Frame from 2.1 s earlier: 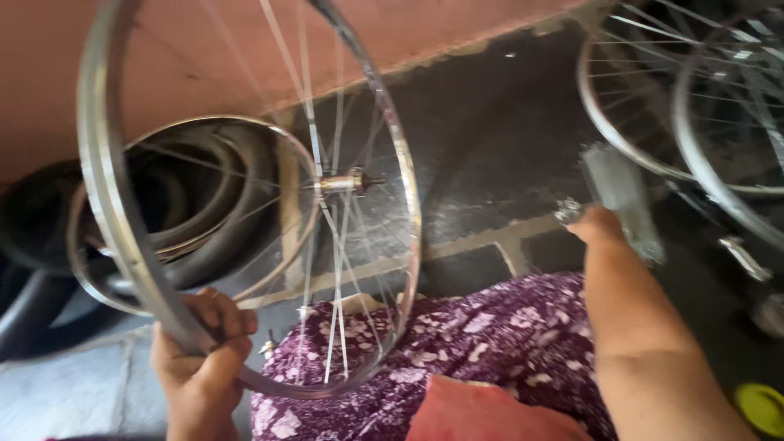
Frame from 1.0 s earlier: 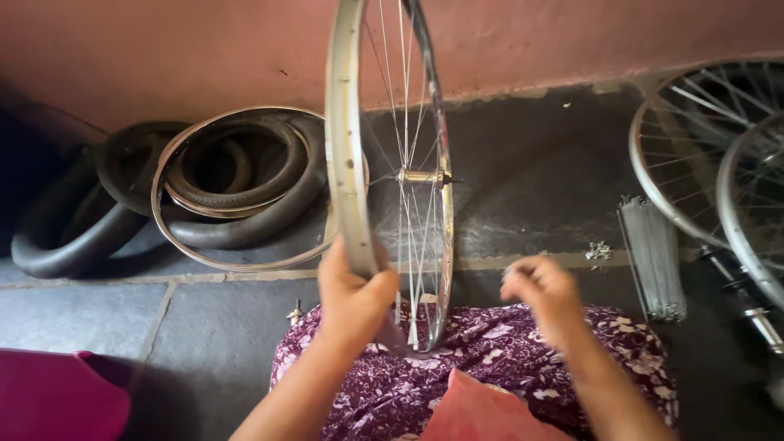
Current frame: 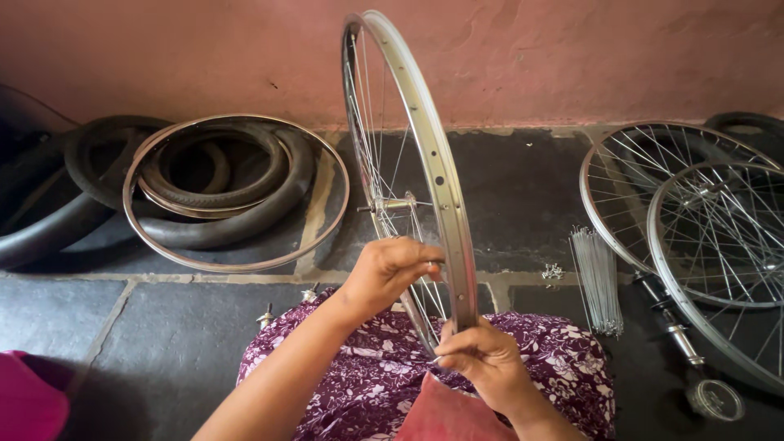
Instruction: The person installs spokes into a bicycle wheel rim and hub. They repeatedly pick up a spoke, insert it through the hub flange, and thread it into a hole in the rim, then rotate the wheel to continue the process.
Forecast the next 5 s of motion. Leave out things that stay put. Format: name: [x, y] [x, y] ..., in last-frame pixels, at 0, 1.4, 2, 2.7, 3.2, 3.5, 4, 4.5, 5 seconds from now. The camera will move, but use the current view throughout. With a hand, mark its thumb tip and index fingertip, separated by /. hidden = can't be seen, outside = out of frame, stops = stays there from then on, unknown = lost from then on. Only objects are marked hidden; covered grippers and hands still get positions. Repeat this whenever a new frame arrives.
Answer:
small silver spoke nipple: [436, 359] [470, 262] [472, 262] [475, 262] hidden hidden hidden hidden hidden
left hand: [434, 271]/[442, 256] [453, 254]/[461, 253] [453, 255]/[459, 255] [451, 259]/[458, 257] [454, 254]/[461, 251] [453, 255]/[462, 252] [445, 253]/[455, 253] [448, 254]/[457, 253] [439, 254]/[452, 252]
right hand: [442, 363]/[442, 352] [478, 269]/[478, 257] [468, 268]/[466, 254] [484, 266]/[487, 258] [469, 263]/[467, 252] [466, 261]/[468, 253] [460, 261]/[461, 255] [460, 270]/[458, 259] [460, 286]/[452, 263]

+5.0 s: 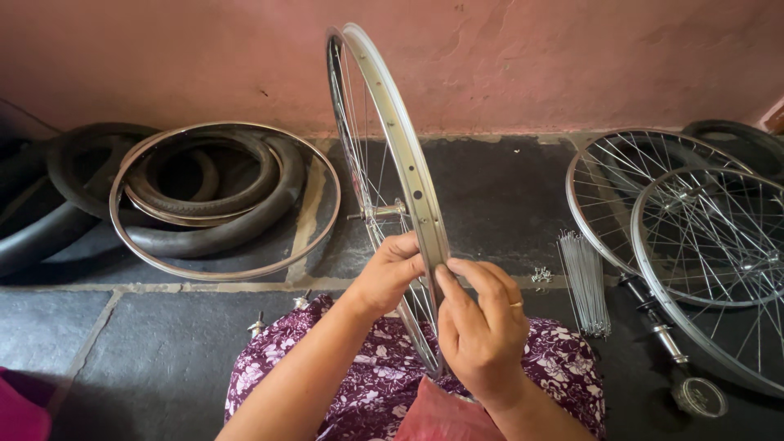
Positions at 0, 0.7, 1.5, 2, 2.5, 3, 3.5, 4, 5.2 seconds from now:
left hand: [430, 259]/[443, 257] [429, 260]/[440, 256] [431, 257]/[443, 259] [432, 259]/[445, 259] [436, 259]/[448, 264] [429, 268]/[434, 257] [439, 253]/[455, 241] [406, 266]/[362, 208] [337, 350]/[319, 297]
right hand: [451, 290]/[443, 267] [434, 319]/[453, 284] [428, 334]/[457, 305] [429, 332]/[458, 302] [426, 335]/[453, 303] [427, 334]/[454, 303] [428, 333]/[457, 303] [370, 349]/[370, 303] [386, 355]/[378, 351]

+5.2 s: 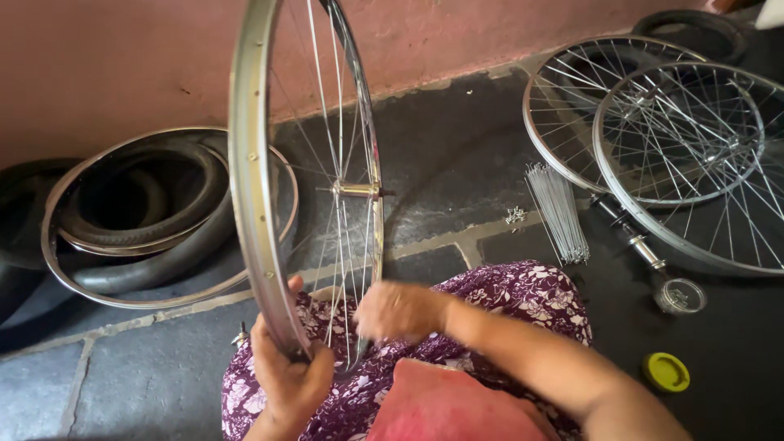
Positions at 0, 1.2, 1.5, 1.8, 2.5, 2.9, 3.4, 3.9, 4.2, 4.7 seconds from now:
partly laced silver bicycle wheel: [325, 184] [304, 166] [297, 170] [284, 175] [278, 175] [281, 174] [295, 167] [323, 172] [333, 180] [327, 181]
thin steel spoke: hidden hidden [504, 134] [450, 158] [418, 178] [411, 180] [375, 180] [359, 180] [362, 183] [286, 186]
left hand: [317, 346]/[282, 299] [241, 303]/[196, 234] [225, 287]/[185, 240] [200, 285]/[160, 235] [168, 284]/[122, 220] [170, 288]/[125, 220] [206, 281]/[166, 226] [239, 293]/[226, 237] [284, 204]/[292, 198] [221, 172]/[240, 167]
right hand: [373, 334]/[364, 333] [544, 238]/[552, 233] [516, 167]/[508, 163] [467, 171]/[465, 164] [470, 173]/[447, 177] [466, 175]/[445, 178] [411, 172]/[407, 176] [355, 186]/[373, 169] [359, 186]/[378, 169] [354, 184]/[378, 164]

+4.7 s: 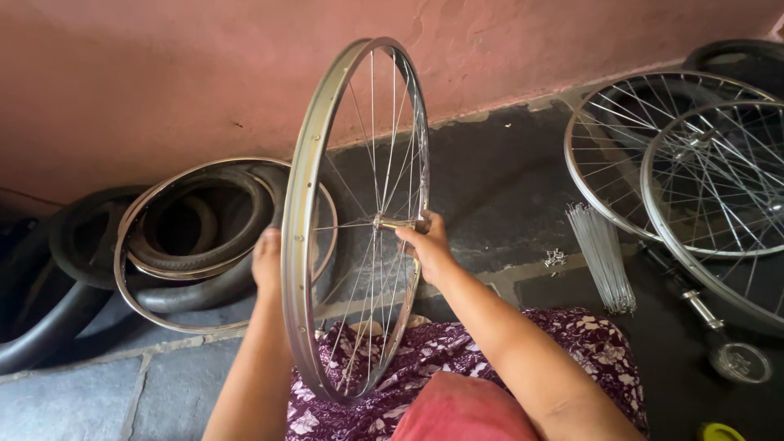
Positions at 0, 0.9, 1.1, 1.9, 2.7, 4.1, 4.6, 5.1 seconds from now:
partly laced silver bicycle wheel: [368, 220] [352, 219] [351, 222] [333, 223] [335, 225] [361, 204] [404, 210] [417, 210]
small silver spoke nipple: hidden hidden hidden hidden hidden [472, 275] [447, 376] [465, 382]
left hand: [274, 215]/[290, 210] [311, 165]/[270, 158] [304, 160]/[294, 140] [280, 313]/[305, 298] [302, 344]/[306, 286] [367, 280]/[365, 256] [431, 284]/[453, 259] [481, 268]/[488, 265]
right hand: [394, 226]/[417, 204] [375, 226]/[393, 211] [376, 225]/[392, 209] [379, 227]/[371, 220] [473, 233]/[470, 211] [477, 277]/[476, 273] [452, 383]/[450, 370] [471, 388]/[469, 377]

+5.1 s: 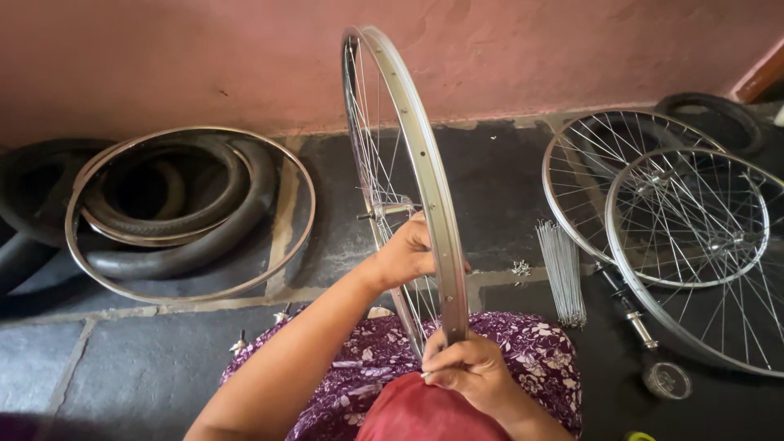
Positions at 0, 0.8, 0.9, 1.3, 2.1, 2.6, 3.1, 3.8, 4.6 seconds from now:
partly laced silver bicycle wheel: [401, 203] [393, 208] [391, 207] [389, 208] stops
small silver spoke nipple: [425, 375] [495, 281] [466, 267] hidden hidden hidden [438, 261] [430, 264] [435, 259]
left hand: [455, 268]/[461, 265] [441, 255]/[446, 257] [440, 255]/[445, 256] [437, 252]/[445, 255] [435, 250]/[446, 247] [432, 254]/[447, 249] [432, 255]/[447, 253] [425, 254]/[438, 259] [430, 257]/[440, 242]
right hand: [431, 381]/[430, 370] [502, 289]/[502, 274] [478, 274]/[478, 262] [449, 259]/[447, 247] [443, 269]/[437, 258] [447, 278]/[438, 259] [448, 304]/[447, 283] [427, 343]/[446, 333] [430, 340]/[459, 319]

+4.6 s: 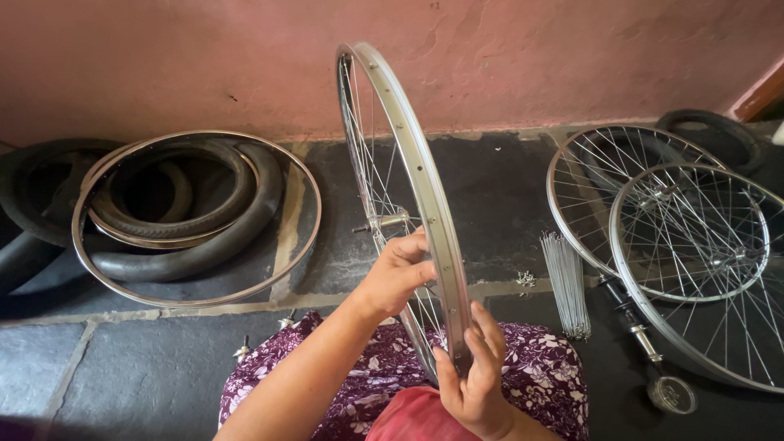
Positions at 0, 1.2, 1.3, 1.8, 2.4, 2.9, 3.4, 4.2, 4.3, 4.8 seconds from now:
partly laced silver bicycle wheel: [398, 218] [374, 202] [371, 206] [357, 218] [368, 209] [355, 195] [360, 202] [361, 206] stops
left hand: [442, 266]/[451, 252] [369, 266]/[329, 199] [354, 283]/[318, 212] [289, 377]/[266, 303] [290, 353]/[269, 279] [263, 303]/[239, 220] [268, 315]/[248, 239] [271, 320]/[252, 247] [270, 321]/[253, 247] [276, 328]/[262, 256]
right hand: [440, 350]/[471, 329] [376, 353]/[359, 348] [399, 339]/[380, 333] [534, 295]/[540, 291] [567, 298]/[571, 299] [568, 294]/[580, 292] [492, 268]/[483, 255] [485, 264]/[477, 251] [485, 262]/[479, 252] [410, 221]/[421, 211]

